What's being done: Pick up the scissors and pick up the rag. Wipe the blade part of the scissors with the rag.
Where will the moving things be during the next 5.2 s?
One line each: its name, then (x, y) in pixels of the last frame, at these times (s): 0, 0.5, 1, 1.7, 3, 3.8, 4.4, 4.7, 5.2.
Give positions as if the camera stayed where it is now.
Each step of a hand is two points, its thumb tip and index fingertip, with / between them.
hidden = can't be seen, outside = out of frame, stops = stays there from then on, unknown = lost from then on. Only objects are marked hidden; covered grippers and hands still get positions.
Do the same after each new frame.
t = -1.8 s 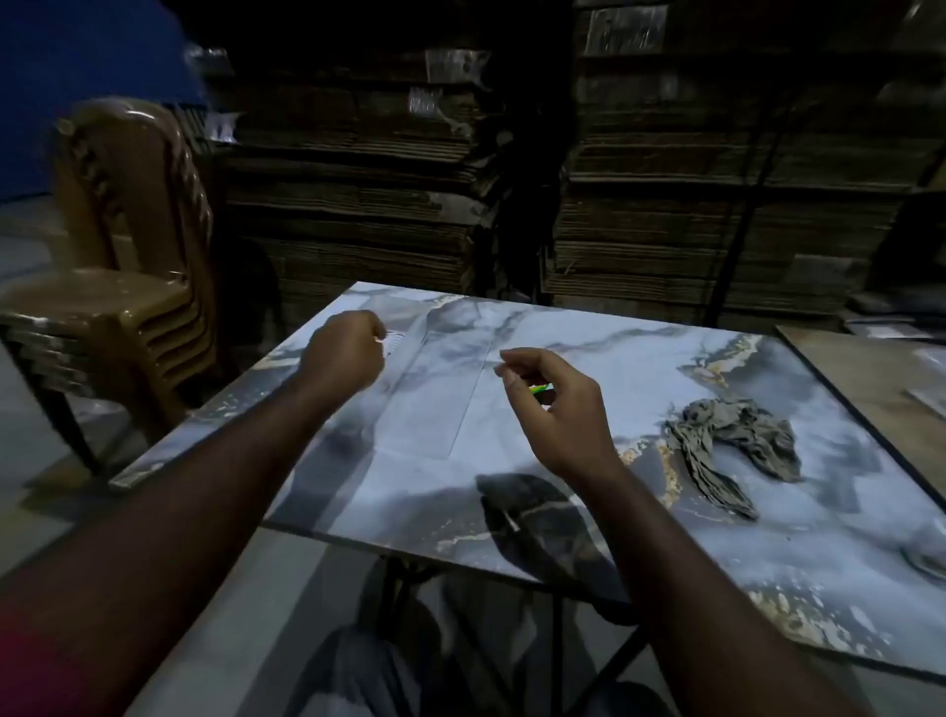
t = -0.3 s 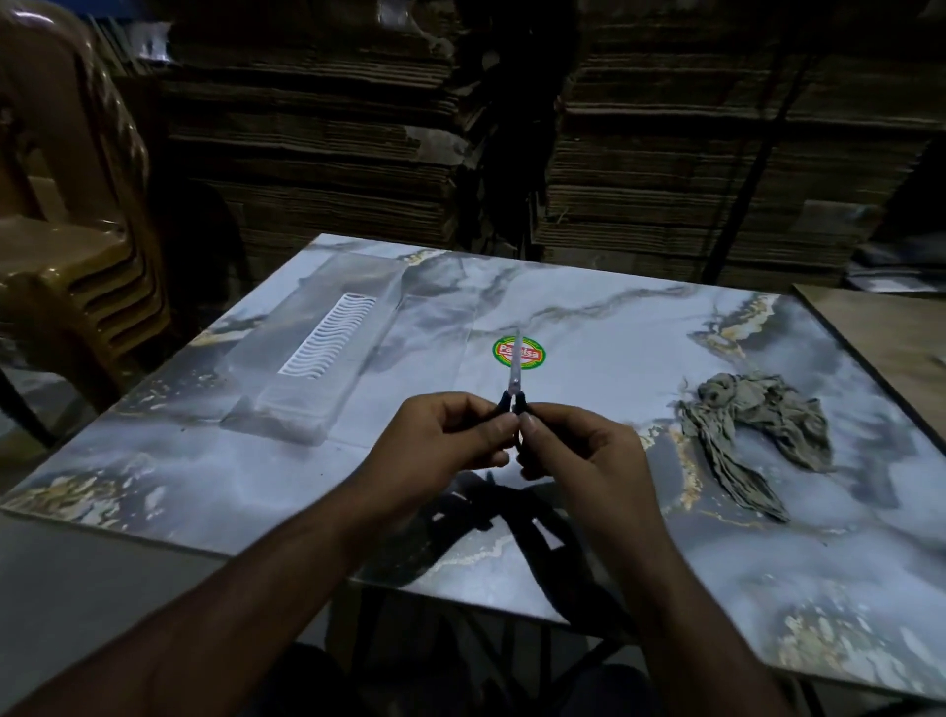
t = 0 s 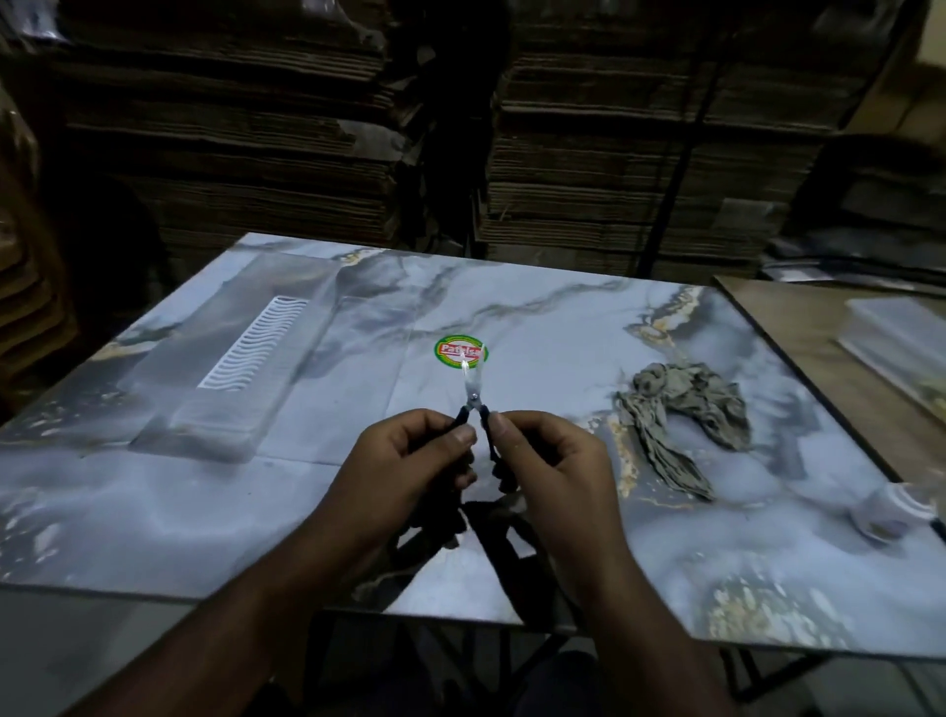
small black-handled scissors: (473, 407) (488, 374) (494, 383) (481, 374) (491, 359) (496, 386) stops
grey-green rag: (680, 414) (680, 414) (663, 416) (620, 385) (537, 391) (514, 382) (513, 382) (522, 377) (513, 374)
left hand: (465, 433)/(472, 448) (482, 387)/(495, 390) (487, 387)/(492, 400) (476, 378)/(484, 396) (479, 364)/(482, 377) (483, 385)/(485, 406) stops
right hand: (500, 422)/(489, 435) (515, 388)/(514, 398) (657, 372)/(692, 418) (663, 318)/(637, 327) (525, 390)/(535, 386) (527, 397)/(520, 396) (527, 397)/(519, 395) (539, 392)/(529, 386) (530, 396)/(521, 382)

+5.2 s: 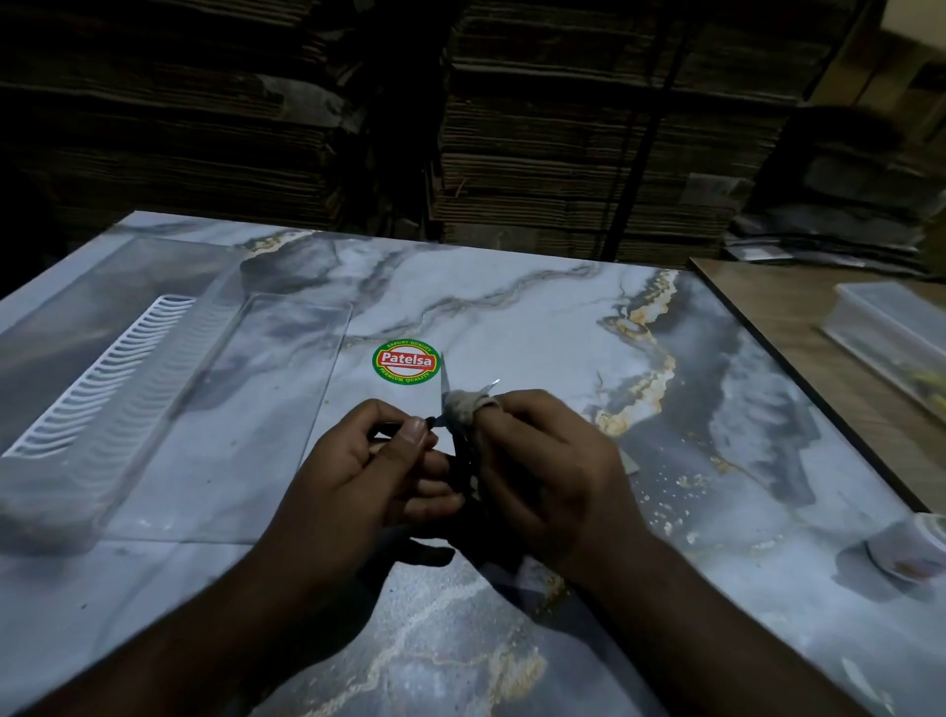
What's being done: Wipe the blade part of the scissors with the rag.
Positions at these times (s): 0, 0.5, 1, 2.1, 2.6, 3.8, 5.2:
grey-green rag: (467, 407) (465, 412) (479, 400) (479, 400) (472, 414) (477, 402) (506, 422)

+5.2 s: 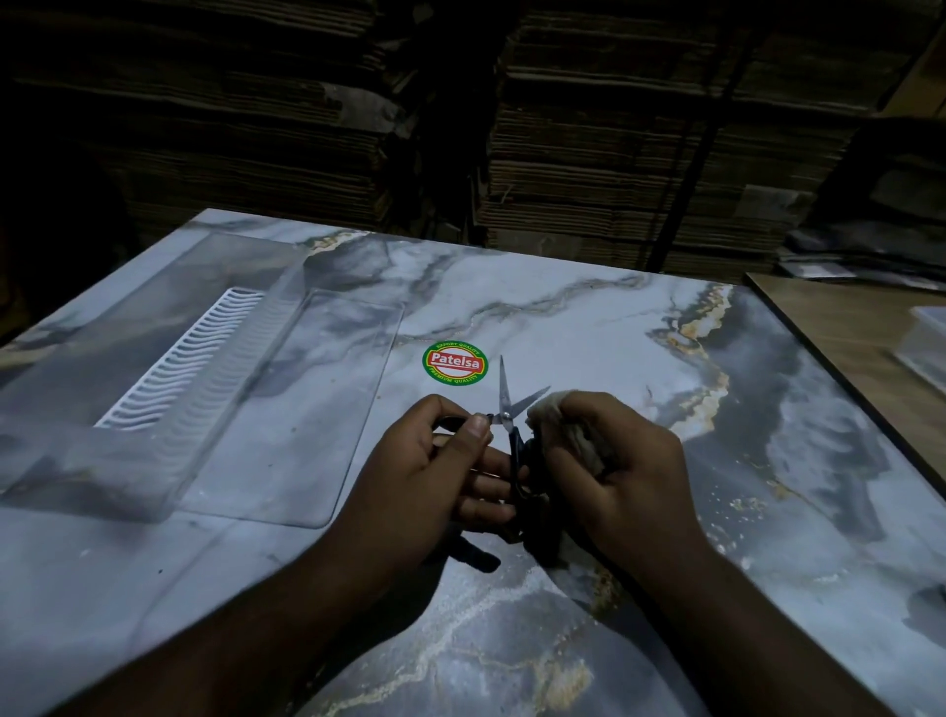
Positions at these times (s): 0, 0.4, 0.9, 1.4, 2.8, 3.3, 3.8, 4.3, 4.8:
small black-handled scissors: (506, 418) (509, 426) (502, 422) (502, 424) (509, 444) (510, 442) (507, 436) (501, 450) (500, 434)
grey-green rag: (559, 429) (545, 406) (540, 407) (558, 440) (529, 450) (533, 446) (516, 443) (499, 476) (534, 424)
left hand: (483, 413)/(485, 439) (485, 423)/(484, 448) (481, 419)/(481, 444) (481, 420)/(481, 446) (482, 440)/(482, 470) (487, 439)/(491, 472) (483, 434)/(484, 465) (479, 438)/(475, 468) (476, 428)/(478, 460)
right hand: (553, 430)/(545, 420) (557, 430)/(541, 411) (558, 430)/(534, 409) (577, 418)/(558, 394) (542, 466)/(531, 450) (551, 460)/(540, 445) (519, 455)/(521, 466) (507, 487)/(507, 477) (547, 444)/(539, 433)

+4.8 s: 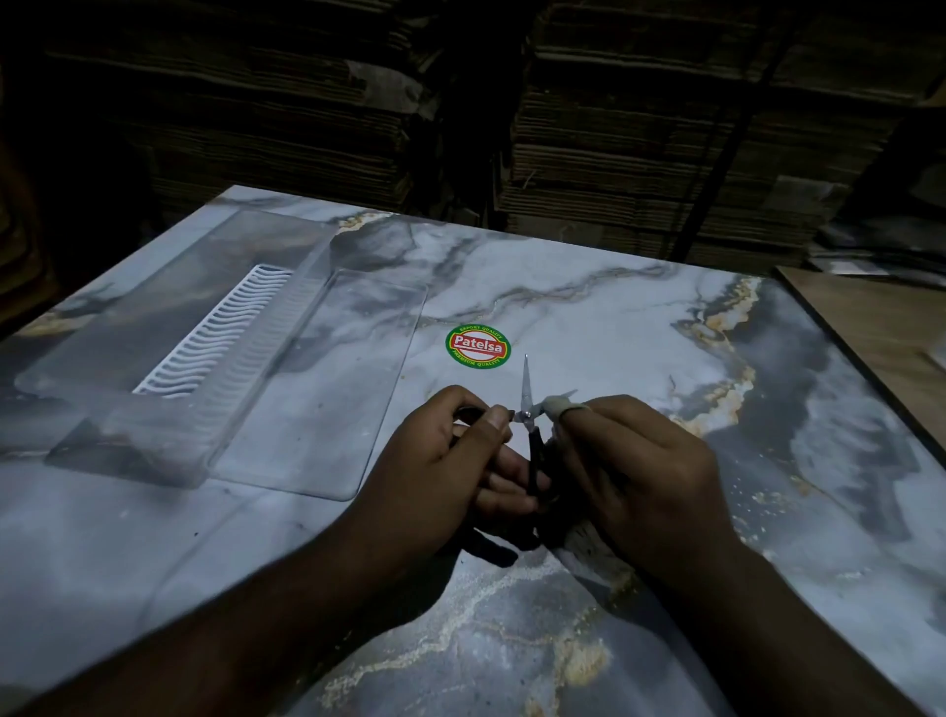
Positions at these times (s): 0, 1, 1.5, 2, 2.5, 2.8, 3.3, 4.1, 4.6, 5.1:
small black-handled scissors: (526, 415) (525, 414) (536, 415) (532, 405) (524, 420) (515, 426) (516, 425) (512, 433) (506, 419) (512, 428)
grey-green rag: (559, 408) (562, 401) (548, 423) (547, 412) (591, 459) (546, 436) (538, 412) (531, 418) (565, 464) (526, 417)
left hand: (502, 409)/(503, 441) (498, 409)/(499, 439) (512, 417)/(505, 443) (517, 407)/(516, 425) (509, 397)/(500, 408) (511, 402)/(502, 411) (502, 399)/(497, 411) (499, 403)/(488, 416) (487, 391)/(480, 407) (501, 399)/(493, 410)
right hand: (572, 428)/(564, 417) (577, 421)/(571, 402) (551, 440)/(550, 430) (550, 447)/(540, 416) (587, 422)/(612, 384) (558, 434)/(552, 401) (564, 427)/(558, 400) (558, 431)/(551, 410) (588, 410)/(585, 398) (552, 435)/(548, 412)

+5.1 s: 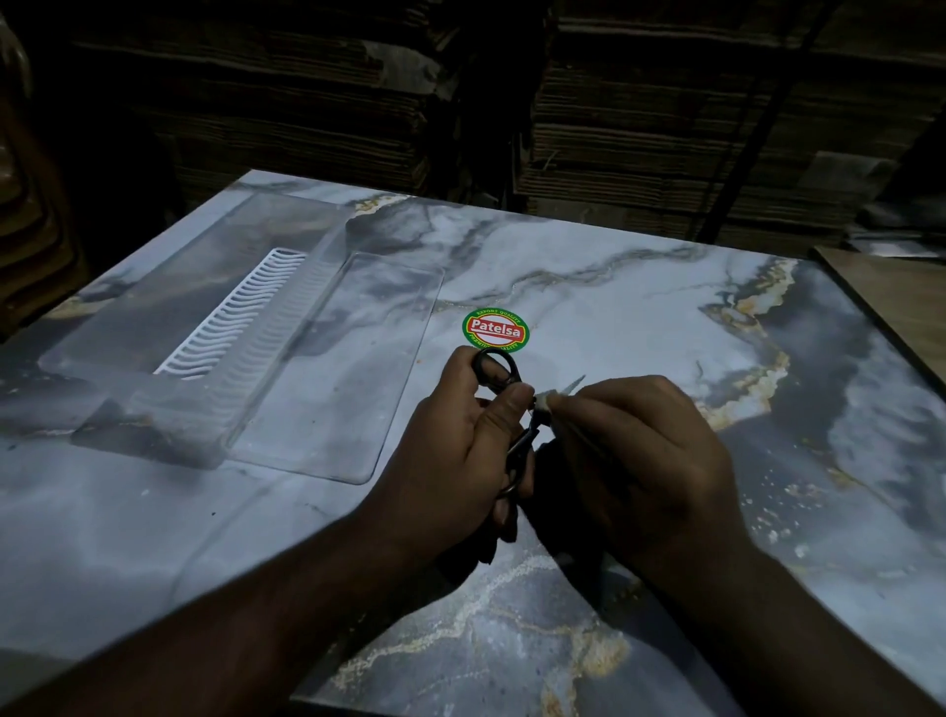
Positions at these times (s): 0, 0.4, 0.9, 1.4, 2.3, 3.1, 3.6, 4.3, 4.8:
grey-green rag: (545, 402) (549, 446) (545, 402) (571, 469) (553, 476) (557, 476) (550, 464) (522, 425) (564, 447)
left hand: (519, 382)/(511, 393) (514, 384)/(505, 397) (516, 383)/(507, 396) (517, 373)/(517, 389) (508, 370)/(511, 393) stops
right hand: (572, 421)/(569, 397) (575, 412)/(571, 391) (571, 419)/(564, 397) (598, 399)/(594, 389) (578, 400)/(579, 402) (584, 397)/(583, 396) (572, 404)/(569, 400) (540, 432)/(534, 426) (569, 423)/(570, 417)

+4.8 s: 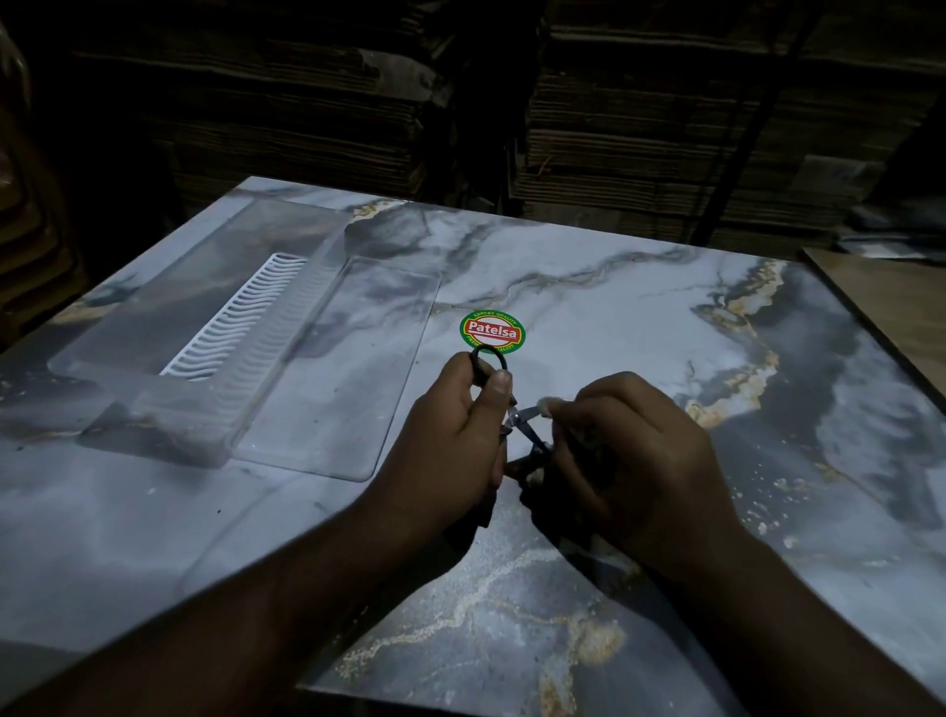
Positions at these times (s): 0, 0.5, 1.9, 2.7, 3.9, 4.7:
grey-green rag: (559, 444) (549, 469) (584, 466) (541, 465) (536, 434) (525, 426)
right hand: (563, 420)/(564, 414) (569, 407)/(571, 401) (596, 398)/(596, 394) (565, 406)/(560, 396) (544, 449)/(554, 451) (528, 453)/(533, 438)

